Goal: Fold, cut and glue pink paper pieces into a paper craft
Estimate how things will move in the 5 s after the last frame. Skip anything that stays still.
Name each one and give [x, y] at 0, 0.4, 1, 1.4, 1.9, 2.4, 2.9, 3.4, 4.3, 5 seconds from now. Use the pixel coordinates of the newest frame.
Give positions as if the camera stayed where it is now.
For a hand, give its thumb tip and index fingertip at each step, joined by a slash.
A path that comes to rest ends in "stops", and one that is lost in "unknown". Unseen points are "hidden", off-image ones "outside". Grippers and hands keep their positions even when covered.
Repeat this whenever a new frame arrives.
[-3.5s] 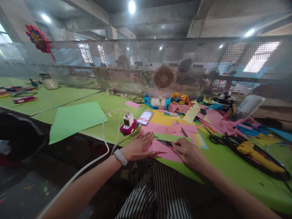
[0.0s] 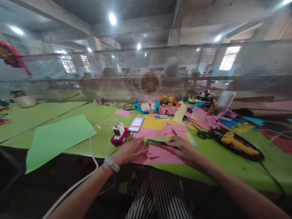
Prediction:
orange utility knife: [162, 144] [185, 132] [202, 133] [200, 143] stops
black-handled scissors: [201, 133] [201, 133] [201, 133] [201, 133] [201, 133] [201, 133] [198, 130] [199, 132] [176, 126] [171, 131]
thin green paper strip: hidden [172, 143] hidden hidden hidden hidden [176, 143] [168, 130] [167, 128] [167, 132]
green paper rectangle: [153, 141] [166, 138] [173, 137] [163, 135] [171, 137] [173, 136] [149, 139] stops
left hand: [147, 152]/[147, 138] [160, 143]/[160, 136] [166, 141]/[165, 142] [160, 139]/[161, 140] [167, 140]/[164, 142] [176, 136]/[171, 140] [171, 144]/[168, 148] [167, 132]/[167, 134] [167, 126]/[167, 130] [172, 131]/[172, 135]
right hand: [168, 149]/[164, 148] [189, 136]/[185, 133] [198, 133]/[198, 131] [177, 131]/[179, 133] [204, 134]/[205, 134] [204, 135]/[204, 134] [200, 132]/[201, 130] [202, 134]/[205, 134] [176, 126]/[178, 131] [171, 128]/[171, 133]

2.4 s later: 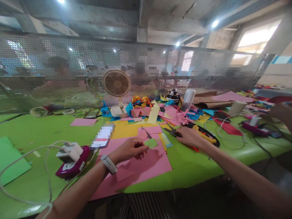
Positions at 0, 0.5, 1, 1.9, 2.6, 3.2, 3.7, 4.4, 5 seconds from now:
black-handled scissors: [172, 131] [172, 129] [173, 131] [151, 132] [146, 138] [146, 145] [146, 148] [158, 146] [157, 150]
thin green paper strip: hidden [151, 156] [142, 140] [141, 138] [141, 143] [136, 163] [137, 157] [131, 154] [128, 157]
green paper rectangle: [149, 144] [122, 155] stops
left hand: [150, 147]/[146, 153] [146, 159]/[143, 165] [140, 144]/[141, 146] [140, 137]/[140, 140] [145, 142]/[146, 145] [145, 144]/[145, 149] [144, 143]/[144, 149] [141, 138]/[143, 144] [141, 140]/[144, 145]
right hand: [178, 136]/[178, 135] [173, 133]/[175, 130] [175, 135]/[178, 134] [150, 133]/[153, 138] [145, 137]/[146, 142] [146, 143]/[146, 149] [146, 147]/[147, 150] [156, 142]/[161, 146] [154, 147]/[161, 151]

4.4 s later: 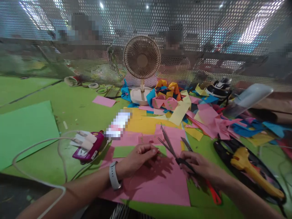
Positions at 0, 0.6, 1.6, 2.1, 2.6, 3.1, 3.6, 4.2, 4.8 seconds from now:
black-handled scissors: [177, 159] [174, 164] [174, 165] [175, 164] [176, 162] [176, 165] [175, 165] [176, 162] [176, 162]
thin green paper strip: [142, 167] [138, 168] [137, 170] [135, 176] [135, 176] [135, 176] [136, 174] stops
right hand: [178, 164]/[182, 167] [173, 170]/[181, 174] [173, 171]/[181, 175] [174, 169]/[181, 173] [174, 168]/[183, 173] [173, 174]/[182, 176] [173, 172]/[181, 175] [175, 168]/[184, 172] [174, 169]/[183, 172]

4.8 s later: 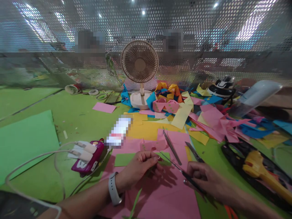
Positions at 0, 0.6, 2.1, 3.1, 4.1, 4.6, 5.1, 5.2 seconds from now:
thin green paper strip: [141, 189] [140, 188] [138, 188] [139, 187] [139, 183] stops
left hand: [159, 157]/[160, 164] [158, 155]/[160, 162] [158, 155]/[162, 152] [160, 158]/[162, 158] [159, 155]/[160, 161] stops
right hand: [181, 181]/[191, 183] [181, 182]/[192, 183] [182, 183]/[193, 185] [181, 187]/[193, 187] [183, 181]/[193, 183] [183, 180]/[193, 181] [181, 184]/[192, 186] [181, 184]/[192, 185]

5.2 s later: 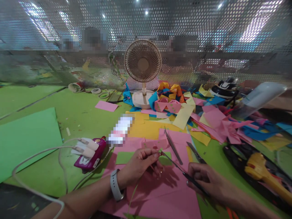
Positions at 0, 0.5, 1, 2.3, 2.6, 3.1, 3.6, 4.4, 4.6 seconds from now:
thin green paper strip: [140, 180] [140, 179] [142, 176] [146, 172] [145, 173] [146, 173] [144, 179] [142, 178] [142, 177]
right hand: [183, 183]/[194, 185] [183, 183]/[194, 185] [184, 180]/[195, 183] [184, 183]/[195, 185] [184, 187]/[194, 186] [182, 190]/[192, 188] [183, 182]/[193, 184] [184, 183]/[194, 184] [183, 180]/[194, 182]

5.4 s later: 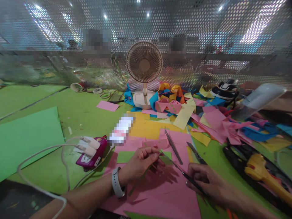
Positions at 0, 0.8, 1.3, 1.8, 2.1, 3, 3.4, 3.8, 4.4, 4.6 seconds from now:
thin green paper strip: [143, 174] [157, 156] [160, 156] [160, 154] [160, 153] [161, 153] [161, 152] [161, 152] [160, 150] [160, 150]
left hand: [161, 153]/[162, 158] [161, 153]/[161, 159] [162, 155]/[162, 160] [161, 155]/[164, 160] [162, 155]/[163, 161] [161, 156]/[164, 154] [162, 156]/[164, 153] [162, 156]/[164, 155] stops

